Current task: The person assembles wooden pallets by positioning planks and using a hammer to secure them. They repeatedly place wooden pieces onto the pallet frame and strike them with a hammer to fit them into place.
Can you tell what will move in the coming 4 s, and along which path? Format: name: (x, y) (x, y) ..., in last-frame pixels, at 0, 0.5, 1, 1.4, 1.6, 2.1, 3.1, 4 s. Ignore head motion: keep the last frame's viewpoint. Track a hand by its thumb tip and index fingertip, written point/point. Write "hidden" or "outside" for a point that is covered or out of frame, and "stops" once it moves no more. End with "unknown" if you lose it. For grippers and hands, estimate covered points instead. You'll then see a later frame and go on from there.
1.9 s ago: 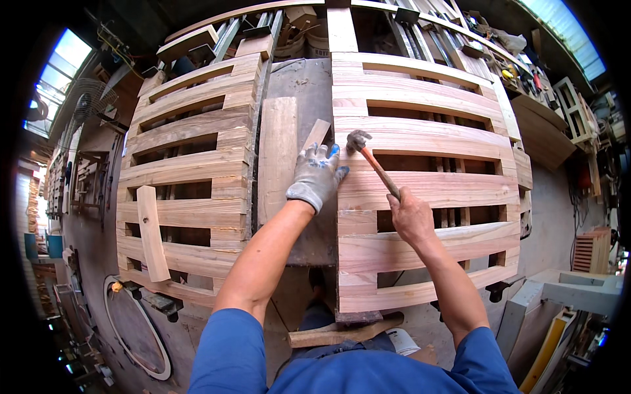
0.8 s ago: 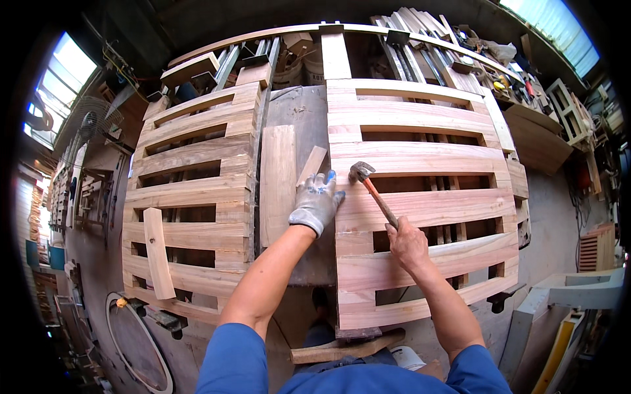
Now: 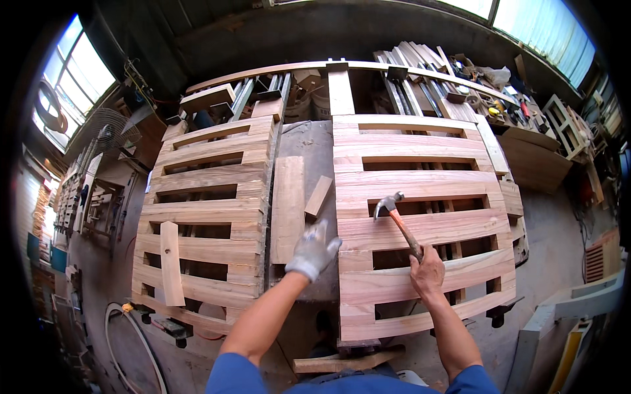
claw hammer with orange handle: (400, 224) (413, 235) stops
left hand: (337, 241)/(324, 223) (298, 359)/(287, 347) (318, 360)/(313, 350) (319, 359)/(320, 353) (332, 373)/(337, 364) (382, 373)/(383, 367) (420, 349)/(413, 350) (319, 368)/(313, 343)
right hand: (411, 259)/(420, 249) (376, 352)/(385, 352) (391, 336)/(399, 334) (390, 335)/(395, 336) (373, 338)/(373, 337) (358, 342)/(350, 345) (403, 358)/(394, 359) (406, 338)/(415, 335)

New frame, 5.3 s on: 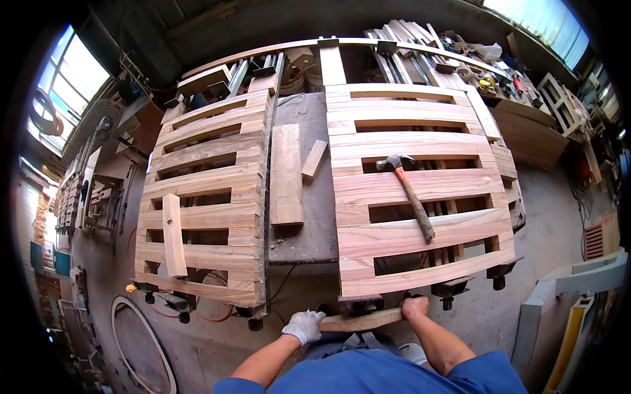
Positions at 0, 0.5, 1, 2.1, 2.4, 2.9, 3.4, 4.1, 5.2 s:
wooden clamp-turning handle: (362, 321) (359, 323) (358, 319) (356, 326) (355, 329) (353, 324) (357, 323) (357, 322) (423, 329)
left hand: (317, 327)/(321, 318) (317, 331)/(317, 323) (318, 330)/(317, 324) (313, 338)/(316, 321) (312, 338)/(316, 323) (315, 335)/(315, 328) (330, 337)/(320, 312) (328, 344)/(327, 320) (411, 349)/(414, 326)
right hand: (406, 295)/(412, 303) (397, 297)/(401, 296) (390, 295)/(391, 291) (394, 298)/(394, 296) (392, 294)/(394, 288) (386, 287)/(390, 287) (406, 316)/(410, 316) (395, 302)/(398, 302) (447, 315)/(440, 315)

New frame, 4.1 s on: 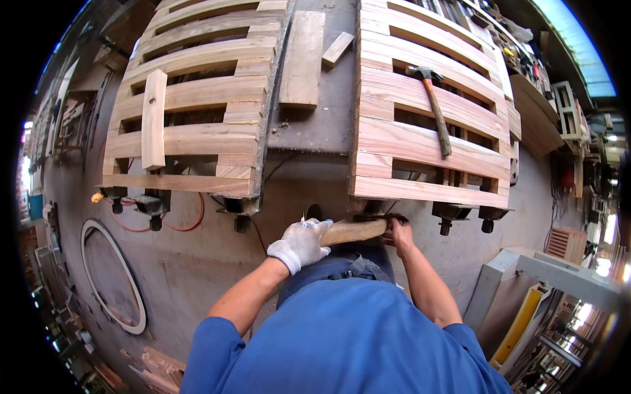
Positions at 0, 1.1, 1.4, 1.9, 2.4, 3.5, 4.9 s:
wooden clamp-turning handle: (354, 231) (421, 252) (470, 248) (483, 243) (480, 239) (477, 230) (475, 234)
left hand: (328, 251)/(328, 223) (415, 268)/(419, 243) (457, 255)/(465, 236) (454, 245)/(453, 231) (446, 243)/(445, 230) (442, 231)/(439, 223) (492, 238)/(493, 228)
right hand: (391, 217)/(392, 219) (435, 244)/(426, 244) (495, 245)/(489, 247) (512, 239)/(513, 245) (508, 232)/(508, 238) (505, 227)/(510, 230) (472, 222)/(468, 223)

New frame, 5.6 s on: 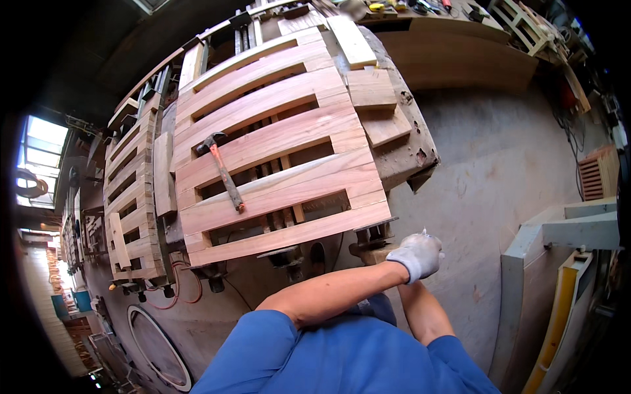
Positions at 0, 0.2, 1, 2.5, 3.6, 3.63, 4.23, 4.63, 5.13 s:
claw hammer with orange handle: (223, 170) (223, 170) (240, 163) (352, 174) (403, 249) (404, 250) (405, 250) (405, 250) (401, 247)
left hand: (444, 258)/(435, 253) (398, 232)/(388, 205) (261, 180)/(255, 174) (336, 198)/(328, 155) (337, 207)/(337, 171) (338, 213)/(341, 182) (361, 207)/(364, 183) (349, 215)/(356, 201) (342, 231)/(350, 217)
right hand: (394, 249)/(389, 250) (409, 249)/(405, 250) (283, 253)/(293, 238) (351, 206)/(362, 210) (379, 272)/(380, 283) (380, 273)/(380, 284) (381, 276)/(378, 289) stops

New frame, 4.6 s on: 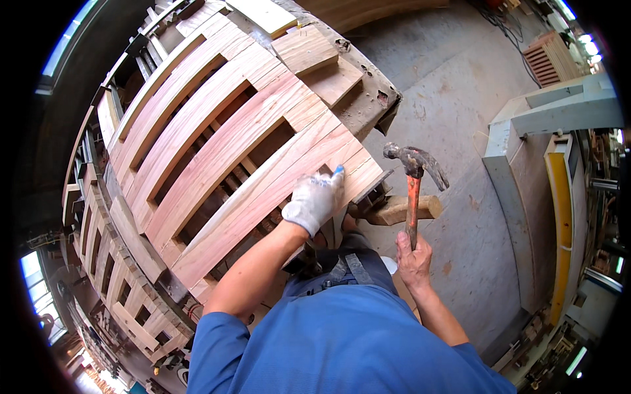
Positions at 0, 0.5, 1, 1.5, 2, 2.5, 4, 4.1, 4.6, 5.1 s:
claw hammer with orange handle: (413, 199) (408, 197) (376, 210) (374, 203) (375, 206) (378, 199) (408, 150) (402, 138) (375, 105) (358, 102)
left hand: (339, 188)/(338, 170) (339, 207)/(341, 189) (340, 215)/(327, 188) (340, 215)/(328, 192) (340, 215)/(330, 195) (339, 214)/(329, 196) (313, 163)/(298, 141) (302, 142)/(284, 121) (315, 127)/(302, 103) (310, 128)/(280, 99)
right hand: (401, 233)/(400, 246) (397, 233)/(398, 245) (377, 247)/(384, 250) (366, 245)/(375, 247) (368, 242)/(378, 245) (370, 240)/(381, 243) (416, 165)/(434, 171) (413, 157)/(430, 166) (385, 123)/(402, 136) (367, 118)/(383, 119)

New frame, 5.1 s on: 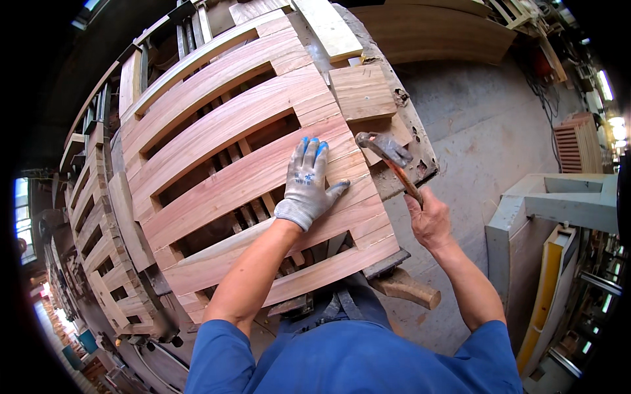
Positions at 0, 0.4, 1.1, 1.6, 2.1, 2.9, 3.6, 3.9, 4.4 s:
claw hammer with orange handle: (401, 175) (406, 169) (398, 176) (383, 121) (361, 108) (339, 112) (365, 108) (367, 103) (359, 115)
left hand: (344, 183)/(324, 143) (345, 183)/(324, 143) (324, 171)/(315, 147) (328, 118)/(319, 95) (314, 131)/(297, 107) (313, 132)/(289, 105) (313, 132)/(288, 105) (313, 131)/(288, 105) (305, 115)/(285, 95)
right hand: (405, 196)/(419, 200) (408, 192)/(420, 196) (408, 198)/(420, 206) (393, 148)/(406, 163) (374, 130)/(391, 141) (355, 135)/(372, 139) (374, 132)/(390, 140) (374, 128)/(390, 135) (376, 147)/(390, 150)

